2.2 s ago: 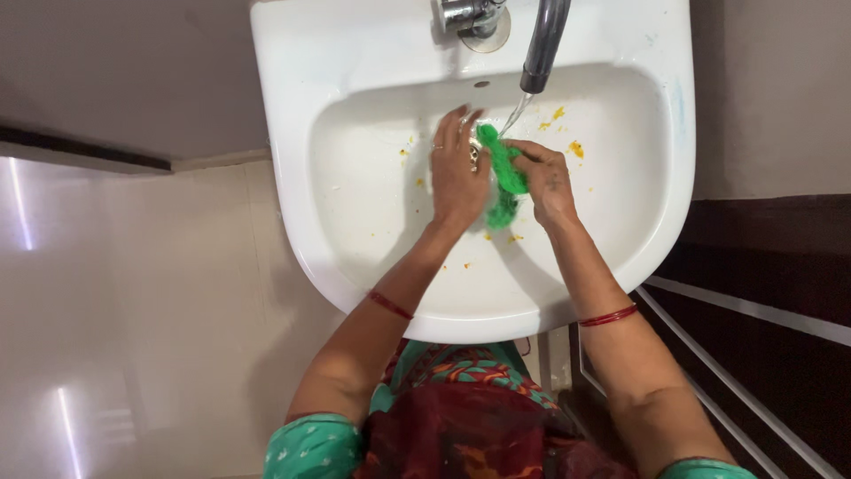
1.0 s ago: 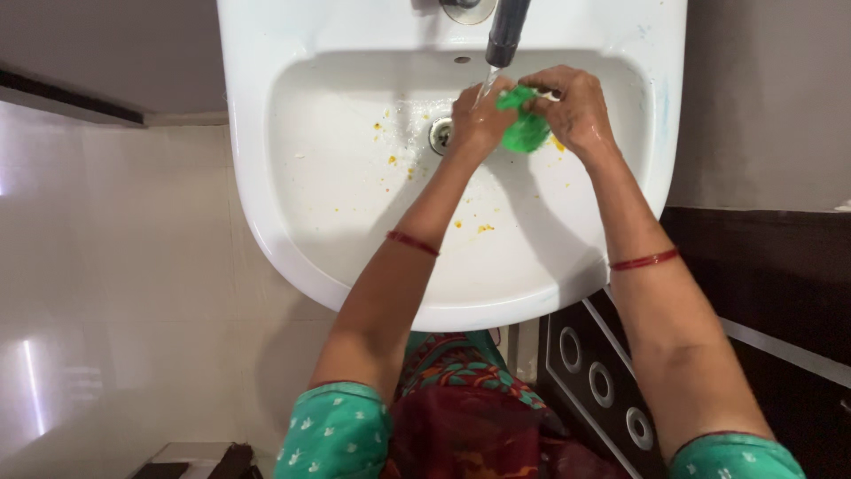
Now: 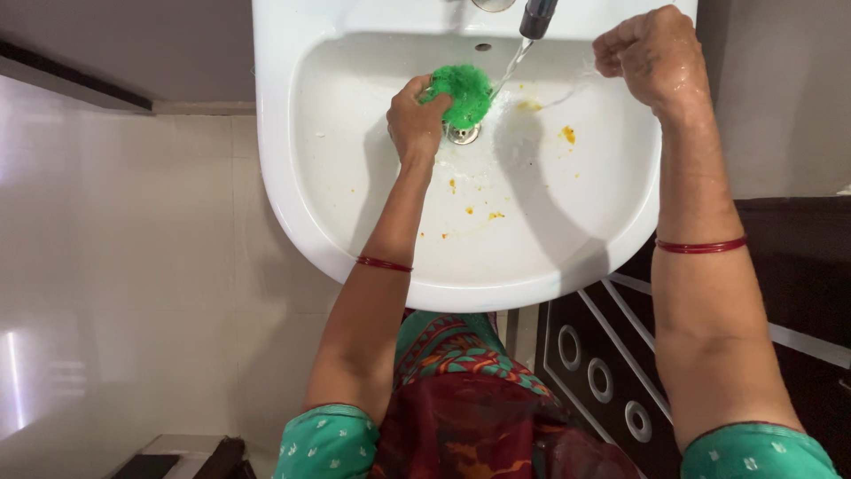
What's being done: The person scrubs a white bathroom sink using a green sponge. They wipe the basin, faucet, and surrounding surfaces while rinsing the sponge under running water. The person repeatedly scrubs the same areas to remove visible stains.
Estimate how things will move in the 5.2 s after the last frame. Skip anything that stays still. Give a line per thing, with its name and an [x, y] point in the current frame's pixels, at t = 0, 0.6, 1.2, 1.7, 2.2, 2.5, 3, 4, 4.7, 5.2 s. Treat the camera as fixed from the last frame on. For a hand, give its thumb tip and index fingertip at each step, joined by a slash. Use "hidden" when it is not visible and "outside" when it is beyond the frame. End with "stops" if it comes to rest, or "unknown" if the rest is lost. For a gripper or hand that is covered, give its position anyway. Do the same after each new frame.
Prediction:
green scrubbing sponge: [459, 96] [417, 79] [394, 82] [376, 82] [387, 91] [404, 102] [425, 102] [457, 117] [429, 113] [430, 109]
left hand: [447, 99]/[437, 79] [405, 88]/[391, 68] [381, 91]/[367, 72] [364, 93]/[348, 73] [373, 99]/[360, 81] [391, 108]/[379, 92] [411, 108]/[400, 90] [445, 120]/[434, 103] [419, 117]/[408, 102] [418, 112]/[407, 96]
right hand: [623, 49]/[601, 48] [514, 27]/[509, 28] [502, 57]/[481, 54] [459, 75]/[436, 70] [492, 52]/[497, 59] [492, 163]/[489, 171] [504, 17]/[517, 44] [576, 88]/[558, 82] [562, 24]/[571, 60] [566, 48]/[557, 54]

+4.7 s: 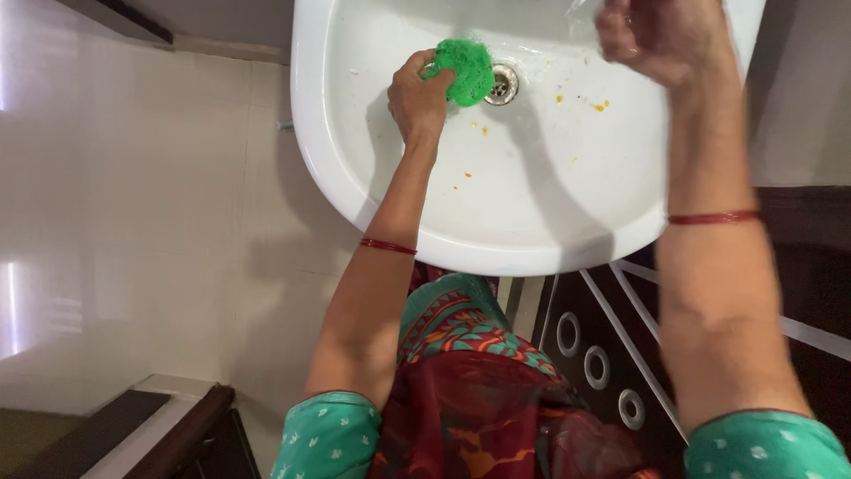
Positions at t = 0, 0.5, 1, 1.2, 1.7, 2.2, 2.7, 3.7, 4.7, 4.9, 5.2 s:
green scrubbing sponge: [461, 72] [463, 67] [443, 62] [442, 63] [445, 62] [449, 61] [456, 57] [428, 45] [425, 47] [426, 52] [426, 58]
left hand: [450, 74]/[439, 57] [451, 69]/[440, 50] [431, 64]/[419, 46] [430, 65]/[418, 48] [431, 66]/[421, 48] [435, 64]/[425, 47] [442, 60]/[431, 43] [415, 49]/[403, 31] [409, 51]/[400, 33] [410, 56]/[401, 37] [409, 60]/[398, 42]
right hand: outside/[628, 28] [623, 15]/[612, 21] outside [542, 23]/[527, 28] [537, 35]/[520, 26] [530, 38]/[517, 27] [532, 36]/[515, 21] [519, 23]/[501, 21] unknown

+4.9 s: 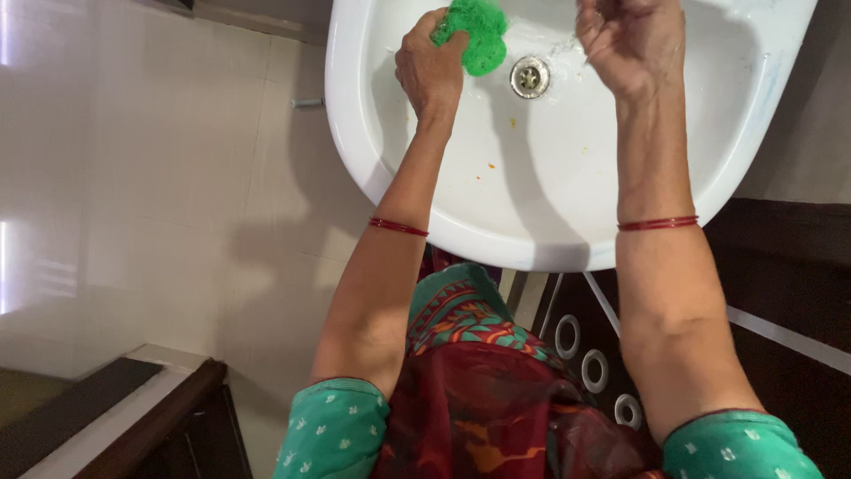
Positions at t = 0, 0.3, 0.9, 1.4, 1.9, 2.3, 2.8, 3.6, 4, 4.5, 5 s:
green scrubbing sponge: [475, 35] [474, 41] [499, 137] [438, 143] [414, 156] [413, 67] [433, 28] [497, 64] [574, 89] [546, 133] [554, 148]
left hand: [459, 37]/[450, 17] [457, 41]/[447, 22] [493, 132]/[485, 116] [452, 175]/[440, 158] [421, 183]/[416, 177] [418, 127]/[421, 83] [417, 102]/[432, 35] [493, 97]/[493, 62] [557, 122]/[562, 87] [540, 150]/[540, 130] [547, 188]/[549, 150]
right hand: outside [537, 121]/[519, 125] [511, 165]/[519, 121] [472, 185]/[455, 167] [453, 189]/[428, 177] [422, 122]/[410, 81] [429, 90]/[423, 40] [502, 110]/[499, 91] [582, 133]/[572, 99] [562, 159]/[546, 138] [579, 180]/[561, 157]

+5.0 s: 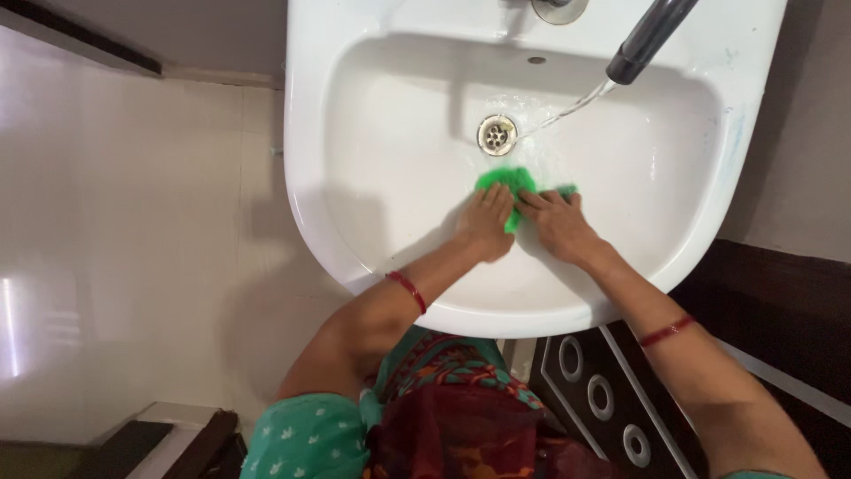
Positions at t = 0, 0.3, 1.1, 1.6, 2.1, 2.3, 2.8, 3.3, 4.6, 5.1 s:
green scrubbing sponge: [513, 194] [552, 159] [510, 142] [524, 144] [501, 141] [503, 140] [541, 165] [465, 208] [614, 130] [454, 222]
left hand: [511, 233]/[509, 195] [541, 203]/[543, 166] [504, 168]/[503, 141] [519, 182]/[517, 146] [504, 175]/[501, 138] [504, 165]/[501, 137] [530, 205]/[533, 166] [483, 248]/[465, 199] [612, 171]/[602, 139] [473, 258]/[457, 238]
right hand: [540, 223]/[521, 202] [554, 198]/[550, 175] [516, 178]/[508, 161] [535, 179]/[529, 158] [515, 159]/[513, 138] [513, 158]/[512, 149] [556, 181]/[546, 167] [485, 241]/[468, 205] [628, 149]/[611, 135] [471, 252]/[454, 224]

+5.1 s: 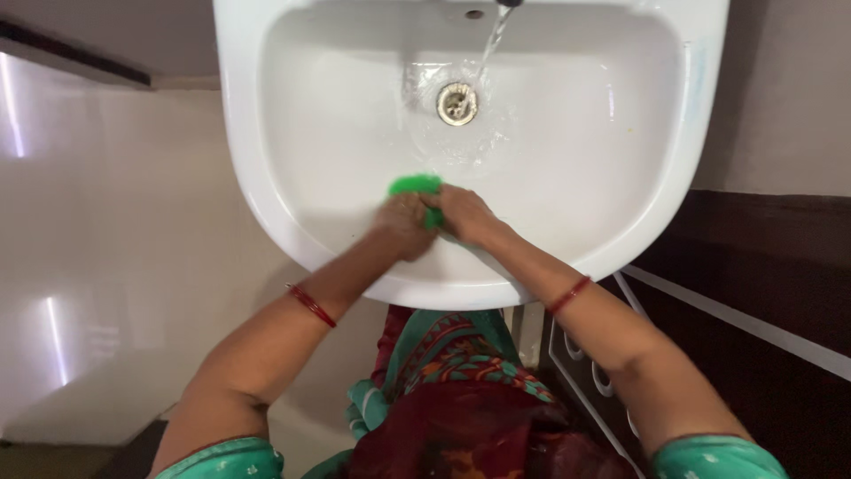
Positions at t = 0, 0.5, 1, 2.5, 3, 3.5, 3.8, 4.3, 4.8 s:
green scrubbing sponge: [420, 197] [520, 69] [367, 148] [398, 186] [431, 183] [550, 183] [600, 65] [608, 73] [445, 12]
left hand: [441, 232]/[426, 213] [516, 114]/[514, 78] [385, 185]/[370, 152] [406, 190]/[395, 197] [439, 193]/[439, 193] [555, 201]/[548, 184] [600, 107]/[598, 77] [606, 116]/[599, 78] [494, 29]/[473, 22]
right hand: [440, 226]/[421, 200] [527, 111]/[519, 71] [408, 176]/[366, 149] [417, 208]/[414, 188] [445, 201]/[441, 190] [580, 185]/[570, 188] [624, 84]/[626, 79] [624, 104]/[626, 97] [502, 40]/[481, 15]

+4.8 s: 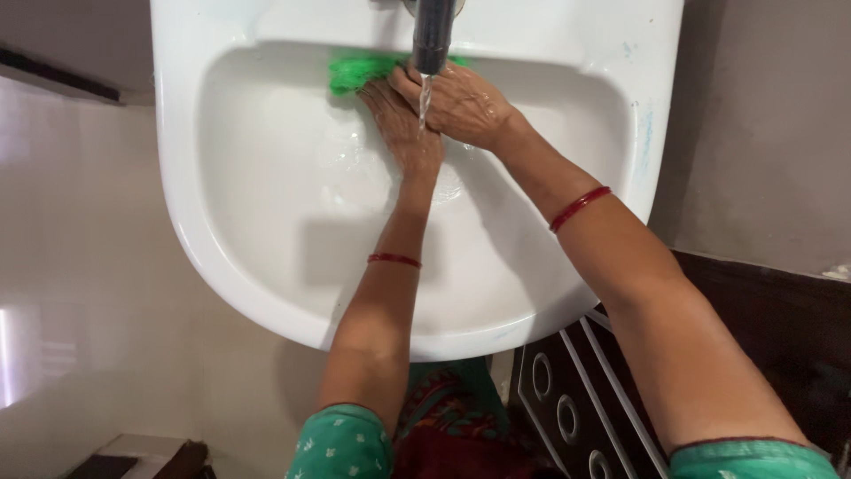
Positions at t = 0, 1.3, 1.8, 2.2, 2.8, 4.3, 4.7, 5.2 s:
green scrubbing sponge: [376, 73] [381, 14] [408, 32] [342, 10] [444, 39] [396, 145] [412, 186] [413, 193]
left hand: [428, 90]/[407, 83] [392, 68]/[385, 28] [415, 90]/[432, 52] [342, 66]/[356, 39] [442, 93]/[451, 59] [388, 167]/[387, 154] [405, 217]/[404, 192] [397, 198]/[400, 188]
right hand: [433, 103]/[410, 79] [392, 70]/[415, 38] [419, 64]/[428, 43] [357, 44]/[351, 17] [458, 73]/[448, 50] [408, 172]/[402, 160] [433, 211]/[423, 197] [432, 206]/[428, 198]

